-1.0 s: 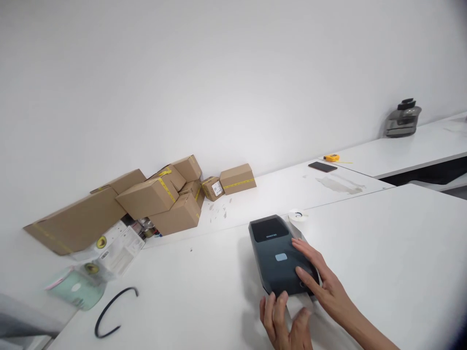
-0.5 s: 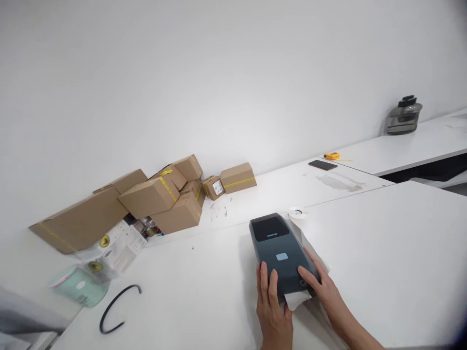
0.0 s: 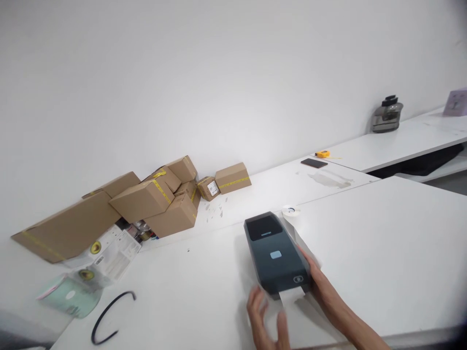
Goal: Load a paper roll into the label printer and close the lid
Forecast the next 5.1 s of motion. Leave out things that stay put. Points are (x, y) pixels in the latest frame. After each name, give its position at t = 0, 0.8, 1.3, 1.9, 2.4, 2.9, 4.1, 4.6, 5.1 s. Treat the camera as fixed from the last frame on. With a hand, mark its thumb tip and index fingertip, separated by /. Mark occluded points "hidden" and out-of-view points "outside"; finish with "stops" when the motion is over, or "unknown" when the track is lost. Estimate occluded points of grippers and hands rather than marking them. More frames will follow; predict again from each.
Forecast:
dark teal label printer: (277, 256) (278, 256) (273, 251) (274, 245) (269, 241) stops
small white paper roll with black core: hidden hidden hidden (270, 246) (270, 246) (268, 245) hidden (314, 245) hidden
large white paper roll: (291, 215) (291, 215) (291, 215) (291, 215) (291, 215) (291, 215) (291, 215) (291, 215) (281, 210)
right hand: (310, 261)/(296, 245) (317, 258)/(304, 245) (284, 266)/(275, 255) (280, 210)/(276, 193) (258, 185)/(264, 174) (263, 240)/(263, 248) unknown

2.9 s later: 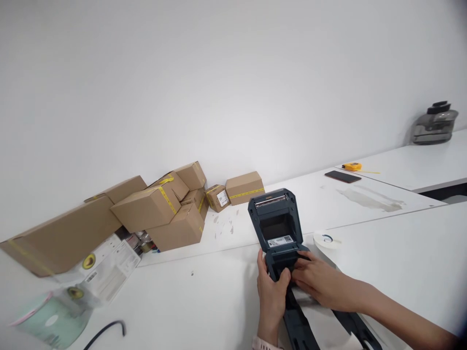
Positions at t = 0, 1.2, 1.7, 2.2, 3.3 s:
small white paper roll with black core: (302, 293) hidden (373, 300) hidden hidden
large white paper roll: (326, 244) (326, 244) (326, 244) (325, 246) (295, 282)
left hand: (286, 267)/(261, 248) (278, 266)/(259, 251) (277, 265)/(259, 251) (276, 265)/(264, 250) (277, 267)/(279, 261)

